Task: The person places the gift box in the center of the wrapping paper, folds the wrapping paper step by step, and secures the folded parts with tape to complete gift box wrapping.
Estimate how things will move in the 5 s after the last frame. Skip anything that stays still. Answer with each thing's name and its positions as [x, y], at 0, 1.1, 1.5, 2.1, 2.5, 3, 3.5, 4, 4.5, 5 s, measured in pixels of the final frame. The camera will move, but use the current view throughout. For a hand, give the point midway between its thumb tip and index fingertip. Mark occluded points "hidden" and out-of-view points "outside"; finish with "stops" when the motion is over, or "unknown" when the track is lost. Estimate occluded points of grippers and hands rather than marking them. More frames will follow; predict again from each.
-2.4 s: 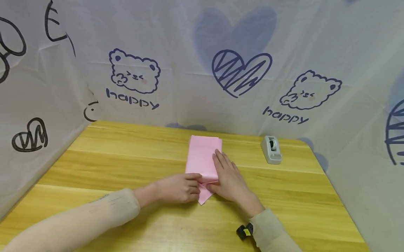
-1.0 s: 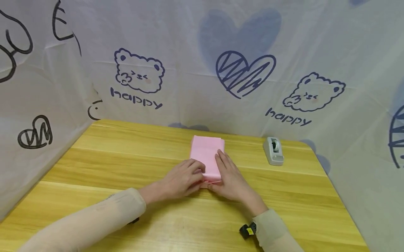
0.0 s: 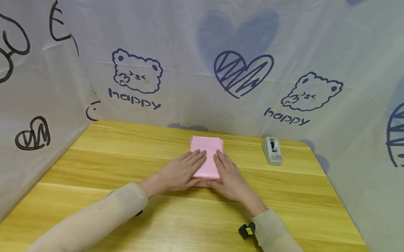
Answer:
right hand: [209, 166] [274, 146] [274, 154] [272, 154] [273, 154] [271, 157] [274, 158] [274, 158] [272, 163] [274, 165]

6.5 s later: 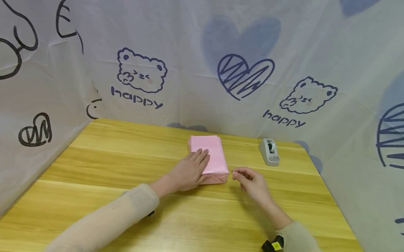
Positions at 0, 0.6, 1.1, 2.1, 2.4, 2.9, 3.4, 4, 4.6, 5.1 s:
gift box in pink wrapping paper: [208, 160] [208, 159] [207, 159] [207, 159] [207, 159] [209, 160] [209, 161] [209, 162] [213, 153] [215, 156]
piece of clear tape: [232, 173] [218, 175] [215, 176] hidden hidden hidden hidden hidden hidden hidden
left hand: [208, 163] [209, 162] [210, 165] [209, 166] [209, 167] [209, 166] [204, 148] [200, 151] [200, 142] [199, 139]
right hand: [231, 170] [217, 168] [217, 168] [217, 164] [217, 164] [219, 168] [226, 154] [222, 155] [228, 145] [232, 143]

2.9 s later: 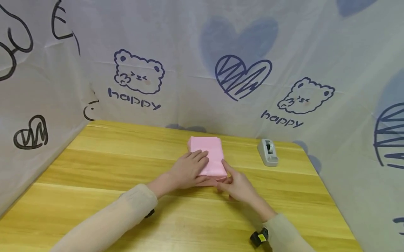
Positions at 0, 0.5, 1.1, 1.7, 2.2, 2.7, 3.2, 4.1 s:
left hand: [207, 167] [202, 150] [198, 152] [198, 143] [197, 140] [197, 144] [198, 142] [214, 168]
right hand: [217, 169] [224, 155] [220, 156] [226, 146] [230, 144] [227, 149] stops

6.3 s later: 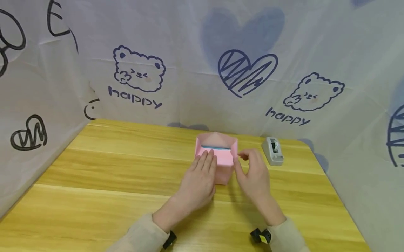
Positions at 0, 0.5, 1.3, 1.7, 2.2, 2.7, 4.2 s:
right hand: [233, 154] [234, 155] [235, 152] [234, 147] [235, 142] [234, 154] [230, 157]

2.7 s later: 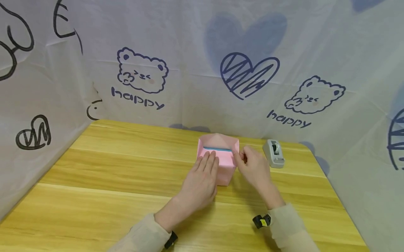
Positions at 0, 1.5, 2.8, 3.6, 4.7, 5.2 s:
left hand: [214, 168] [196, 153] [198, 143] [199, 138] [222, 164] [222, 164]

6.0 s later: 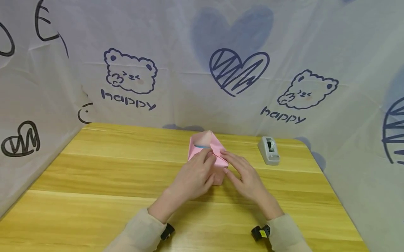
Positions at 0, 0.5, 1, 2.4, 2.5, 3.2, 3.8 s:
right hand: [220, 160] [221, 160] [221, 162] [218, 144] [218, 145] [216, 143] [215, 141]

